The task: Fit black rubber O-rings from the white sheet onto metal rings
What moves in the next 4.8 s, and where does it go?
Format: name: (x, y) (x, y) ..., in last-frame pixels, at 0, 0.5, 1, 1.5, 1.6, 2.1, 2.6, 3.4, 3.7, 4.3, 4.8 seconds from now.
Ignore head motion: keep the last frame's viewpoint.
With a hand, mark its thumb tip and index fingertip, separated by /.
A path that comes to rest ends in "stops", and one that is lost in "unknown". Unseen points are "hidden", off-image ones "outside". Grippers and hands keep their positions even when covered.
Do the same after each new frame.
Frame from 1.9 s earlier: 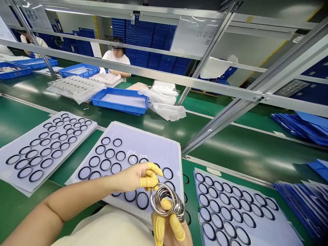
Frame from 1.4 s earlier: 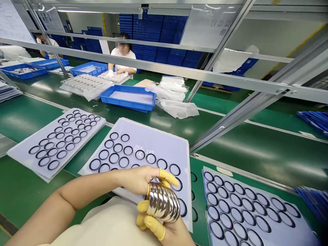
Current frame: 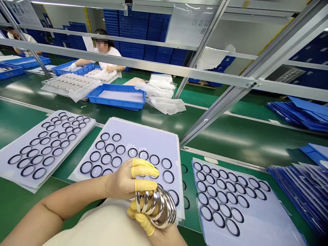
stack of shiny metal rings: (158, 206) (158, 197) (160, 198) (166, 194) (163, 194) (163, 194) (162, 197) (162, 200) (158, 200) (157, 200) (157, 197)
left hand: (150, 193)/(158, 192) (141, 194)/(152, 172) (152, 190)/(161, 181) (143, 189)/(148, 197) (147, 192)/(148, 206) (153, 192)/(136, 210) (154, 202)/(136, 210) (150, 195)/(146, 216) (153, 190)/(150, 210) (157, 203)/(152, 208) (157, 199)/(146, 203)
right hand: (138, 213)/(129, 209) (140, 208)/(132, 198) (140, 209)/(134, 212) (146, 198)/(142, 188) (144, 199)/(138, 187) (146, 196)/(135, 192) (152, 202)/(140, 191) (138, 234)/(135, 197) (138, 234)/(147, 175) (136, 229)/(142, 180) (143, 226)/(147, 176)

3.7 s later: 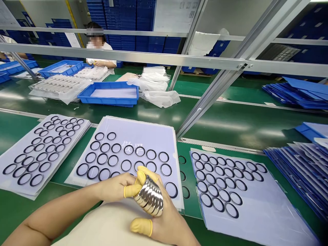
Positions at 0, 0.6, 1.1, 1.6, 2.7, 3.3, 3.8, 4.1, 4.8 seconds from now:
stack of shiny metal rings: (150, 196) (149, 197) (149, 193) (148, 191) (157, 194) (154, 201) (154, 197) (153, 193) (150, 185)
left hand: (143, 188)/(143, 207) (148, 200)/(145, 205) (147, 196)/(138, 201) (143, 185)/(141, 197) (121, 241)/(144, 230) (146, 197)/(147, 213) (149, 197)/(144, 203) (148, 190)/(143, 199) (146, 183)/(141, 189)
right hand: (130, 233)/(139, 172) (128, 228)/(133, 178) (134, 225)/(138, 173) (140, 221)/(129, 214) (132, 227)/(125, 193) outside/(133, 189) (143, 223)/(138, 183) (144, 215)/(142, 179) (142, 201)/(138, 181)

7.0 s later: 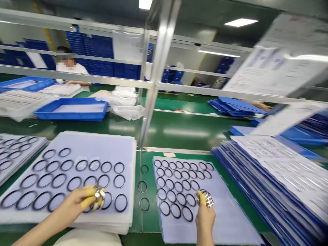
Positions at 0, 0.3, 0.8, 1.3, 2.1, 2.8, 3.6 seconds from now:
stack of shiny metal rings: (207, 199) (122, 187) (83, 184) (76, 149) (106, 149) (99, 149) (127, 150)
left hand: (100, 197)/(99, 208) (103, 189)/(104, 199) (69, 189)/(74, 193) (25, 194)/(36, 182) (35, 184)/(46, 175) (87, 155)/(90, 155) (43, 186)/(52, 180)
right hand: (198, 191)/(199, 190) (125, 190)/(125, 185) (78, 191)/(83, 188) (71, 152)/(76, 153) (105, 145)/(107, 145) (95, 153)/(98, 154) (123, 150)/(125, 150)

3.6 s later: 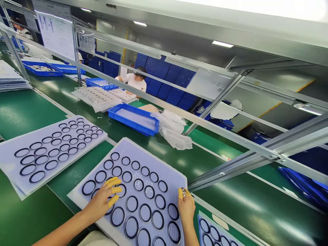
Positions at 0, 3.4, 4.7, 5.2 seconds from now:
white sheet of black rings: (137, 195) (131, 181) hidden hidden
left hand: (116, 195)/(122, 192) (97, 158)/(101, 162) unknown

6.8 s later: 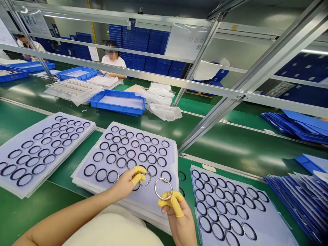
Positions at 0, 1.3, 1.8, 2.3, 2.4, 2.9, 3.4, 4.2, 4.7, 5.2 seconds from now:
small bunch of shiny metal rings: (163, 189) (166, 198) (169, 204) (167, 207) (167, 206) (164, 207) (160, 209) (168, 199) (161, 200) (162, 201)
shiny metal ring: (145, 178) (150, 198) (153, 207) (153, 209) (153, 208) (150, 204) (151, 207) hidden hidden hidden
shiny metal ring: hidden hidden hidden hidden hidden hidden hidden (145, 184) (150, 200) hidden
left hand: (143, 176)/(146, 176) (147, 188)/(152, 190) (143, 199)/(150, 182) (145, 196)/(151, 182) (145, 194)/(151, 182) (143, 188)/(148, 179) (148, 190)/(150, 183) (140, 180)/(141, 178) (143, 184)/(146, 177) (134, 180)/(136, 175)
right hand: (171, 196)/(165, 195) (178, 205)/(171, 211) (182, 209)/(175, 215) (180, 212)/(173, 218) (179, 211)/(173, 219) (176, 211)/(169, 217) (169, 211)/(161, 215) (172, 204)/(165, 203) (167, 212)/(157, 208) (168, 209)/(161, 210)

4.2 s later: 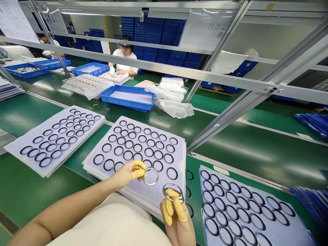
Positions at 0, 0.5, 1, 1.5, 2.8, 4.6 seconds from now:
small bunch of shiny metal rings: (173, 193) (165, 192) (166, 194) (166, 187) (161, 192) hidden
shiny metal ring: (150, 176) (154, 190) hidden hidden hidden hidden
left hand: (145, 172)/(146, 171) (148, 175)/(151, 169) (140, 171)/(142, 167) (132, 169)/(133, 171) (117, 174)/(119, 174) (110, 170)/(111, 170)
right hand: (176, 198)/(170, 197) (170, 204)/(160, 199) (172, 202)/(165, 203) (169, 192)/(162, 195) (168, 197)/(161, 212) unknown

